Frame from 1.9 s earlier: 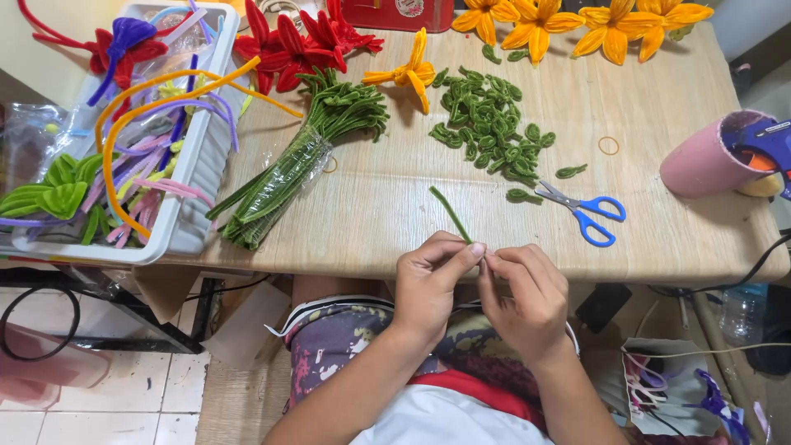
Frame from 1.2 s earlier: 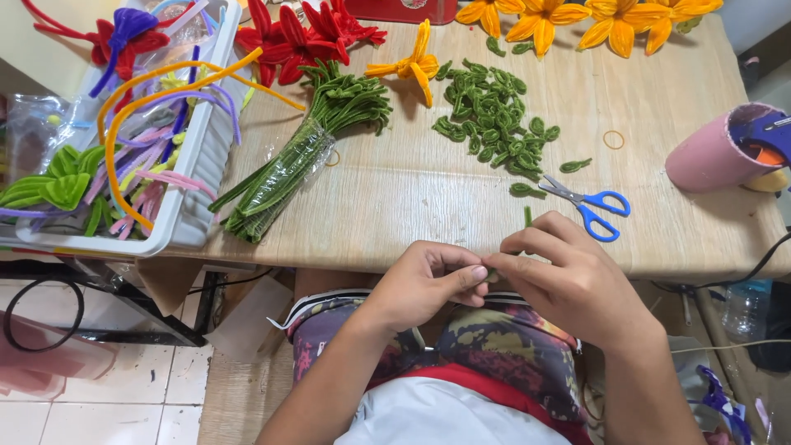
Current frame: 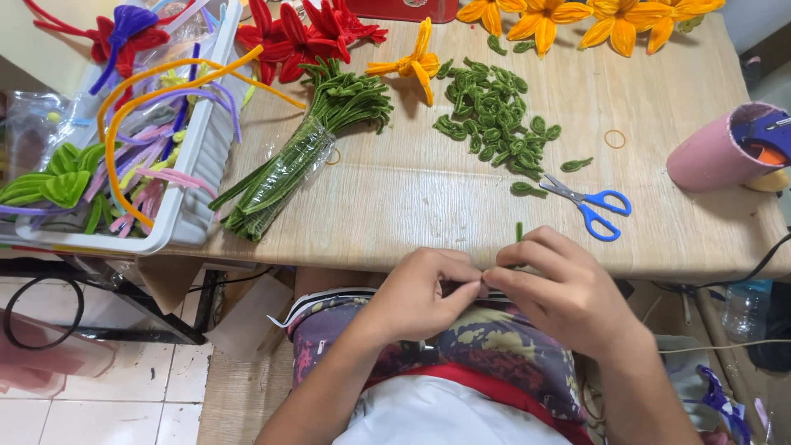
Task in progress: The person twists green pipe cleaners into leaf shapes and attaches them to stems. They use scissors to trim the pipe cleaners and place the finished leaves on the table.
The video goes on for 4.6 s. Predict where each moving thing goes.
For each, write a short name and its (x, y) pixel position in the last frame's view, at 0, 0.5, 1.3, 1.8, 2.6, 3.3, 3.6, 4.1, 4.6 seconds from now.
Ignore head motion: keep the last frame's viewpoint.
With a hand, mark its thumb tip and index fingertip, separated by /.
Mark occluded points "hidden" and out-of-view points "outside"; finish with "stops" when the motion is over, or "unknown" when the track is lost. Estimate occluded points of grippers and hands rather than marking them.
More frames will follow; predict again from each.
short green pipe cleaner leaf: (502, 263) (499, 266) (511, 297) (513, 275) (511, 283) (501, 276) (512, 257) (508, 258) (491, 244)
left hand: (481, 284)/(498, 283) (484, 297)/(493, 308) (487, 286)/(489, 303) (481, 280)/(498, 284) (493, 264)/(496, 248) (484, 254)/(492, 251) (486, 255)/(495, 251) (492, 255)/(494, 241) (483, 267)/(481, 216)
right hand: (501, 267)/(490, 275) (499, 295)/(490, 278) (519, 290)/(509, 274) (490, 270)/(483, 277) (498, 274)/(501, 257) (493, 267)/(492, 259) (503, 258)/(500, 261) (494, 248)/(499, 262) (487, 253)/(484, 250)

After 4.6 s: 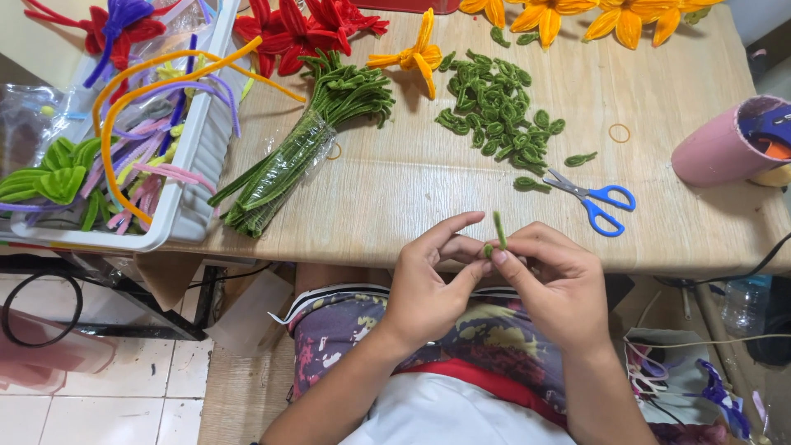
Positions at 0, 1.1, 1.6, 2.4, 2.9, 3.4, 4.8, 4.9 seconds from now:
short green pipe cleaner leaf: (498, 241) (494, 263) (509, 246) (503, 264) (513, 256) (513, 256) (521, 258) (516, 263)
left hand: (489, 265)/(487, 213) (475, 277)/(494, 273) (485, 252)/(493, 244) (486, 277)/(490, 281) (482, 254)/(493, 268) (490, 258)/(498, 265) (497, 269)/(513, 272) (495, 276)/(510, 280)
right hand: (493, 250)/(490, 247) (494, 273)/(484, 271) (506, 250)/(506, 257) (503, 262)/(503, 269) (511, 259)/(514, 269) (506, 266)/(508, 265) (511, 259)/(504, 262) (508, 266)/(500, 269)

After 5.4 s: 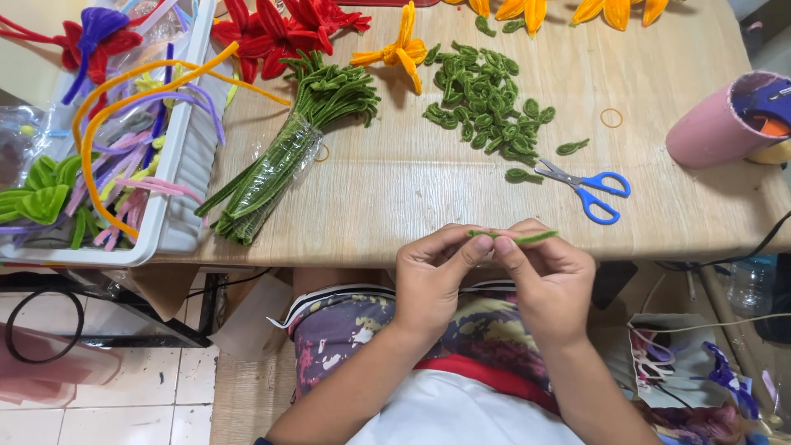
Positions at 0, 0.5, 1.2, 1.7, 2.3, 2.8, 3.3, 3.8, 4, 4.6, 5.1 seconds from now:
short green pipe cleaner leaf: (507, 237) (489, 232) (482, 246) (485, 254) (471, 300) (488, 277) (483, 269) (481, 281) (491, 279) (495, 277) hidden
left hand: (492, 239)/(493, 228) (476, 230)/(483, 227) (471, 251)/(480, 254) (473, 259)/(476, 265) (468, 321)/(462, 325) (480, 291)/(485, 293) (478, 293)/(488, 291) (474, 286)/(462, 299) (475, 276)/(464, 298) (491, 283)/(494, 295) (409, 186)/(409, 189)
right hand: (497, 237)/(492, 235) (483, 236)/(480, 235) (480, 256)/(476, 253) (488, 260)/(481, 261) (470, 295)/(463, 296) (490, 275)/(486, 277) (489, 272)/(485, 279) (491, 287)/(506, 294) (496, 271)/(526, 288) (504, 284)/(509, 285) (528, 167)/(525, 178)

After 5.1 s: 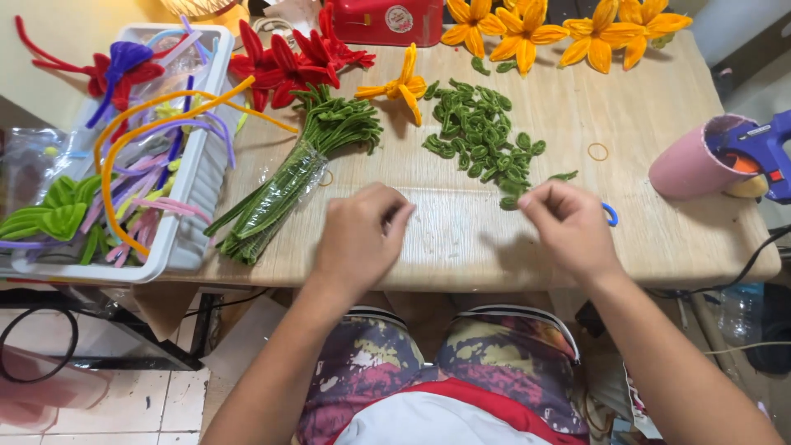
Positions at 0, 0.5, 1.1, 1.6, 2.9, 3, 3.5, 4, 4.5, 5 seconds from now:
green pipe cleaner: hidden hidden hidden (385, 129) (408, 230) (418, 235) (460, 275) (462, 252) (469, 305) (545, 245)
left hand: (410, 211)/(410, 214) (333, 182)/(333, 169) (325, 183)/(340, 154) (328, 186)/(333, 156) (341, 197)/(361, 204) (329, 192)/(349, 199) (444, 237)/(455, 248) (451, 265)/(450, 268) (468, 255)/(489, 262) (480, 288)/(478, 287)
right hand: (521, 196)/(518, 205) (523, 207)/(529, 194) (363, 128)/(371, 94) (398, 121)/(401, 127) (503, 274)/(484, 277) (547, 292)/(528, 301) (486, 231)/(480, 218) (467, 244)/(464, 231) (475, 244)/(471, 245) (616, 200)/(616, 206)

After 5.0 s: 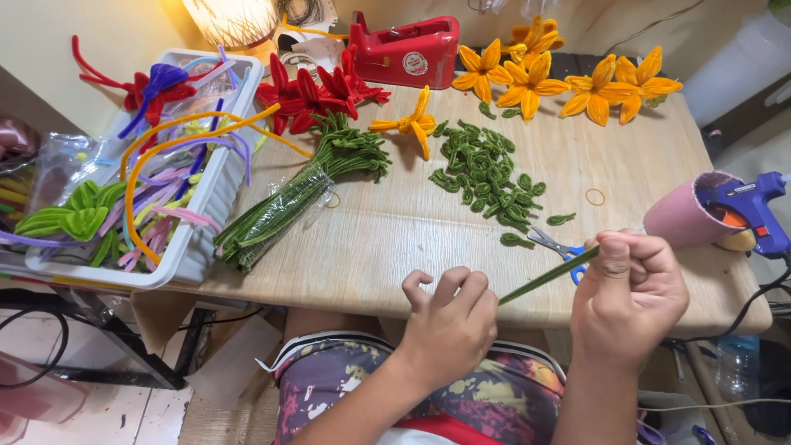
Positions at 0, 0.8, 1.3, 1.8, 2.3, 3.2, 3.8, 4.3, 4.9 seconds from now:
green pipe cleaner: (546, 277) (433, 214) (422, 218) (447, 236) (455, 244) (462, 267) (455, 254) (461, 263) (458, 260)
blue-handled scissors: (567, 253) (579, 282) (572, 319) (507, 339) (506, 340) (537, 347) (589, 264) (576, 264) (576, 264)
left hand: (482, 315)/(480, 313) (444, 258)/(444, 251) (446, 249)/(438, 247) (471, 270)/(467, 276) (478, 278)/(458, 290) (478, 292)/(476, 288) (472, 285)/(455, 288) (480, 288)/(475, 286) (473, 278)/(469, 281)
right hand: (615, 238)/(614, 244) (584, 300)/(599, 308) (581, 336)/(585, 357) (513, 381)/(509, 365) (524, 386)/(505, 366) (555, 410)/(512, 359) (579, 281)/(588, 289) (495, 304)/(488, 294) (488, 296)/(494, 305)

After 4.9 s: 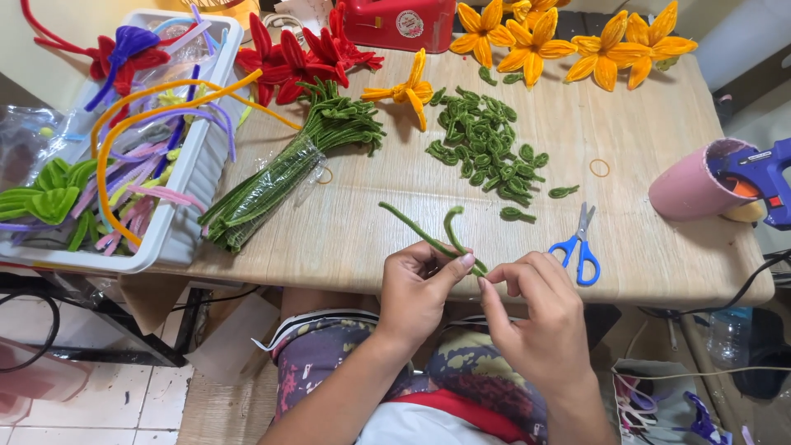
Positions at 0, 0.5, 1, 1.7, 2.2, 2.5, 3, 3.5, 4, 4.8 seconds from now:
green pipe cleaner: (455, 240) (455, 239) (439, 232) (474, 225) (441, 236) (451, 243) (444, 248) (457, 275) (447, 280) (467, 305)
green pipe cleaner half piece: (420, 231) (419, 233) (404, 232) (323, 170) (334, 181) stops
left hand: (471, 258)/(467, 261) (470, 255)/(469, 255) (464, 249)/(460, 252) (374, 212)/(314, 183) (464, 258)/(469, 256) (478, 274)/(480, 275) (477, 268)/(478, 267) (471, 283)/(493, 266) (481, 269)/(491, 255) (437, 234)/(460, 253)
right hand: (487, 277)/(493, 286) (485, 270)/(492, 282) (490, 271)/(493, 285) (521, 253)/(519, 262) (491, 264)/(487, 274) (483, 262)/(482, 267) (487, 266)/(483, 262) (493, 272)/(486, 259) (506, 272)/(500, 263) (506, 294)/(504, 294)

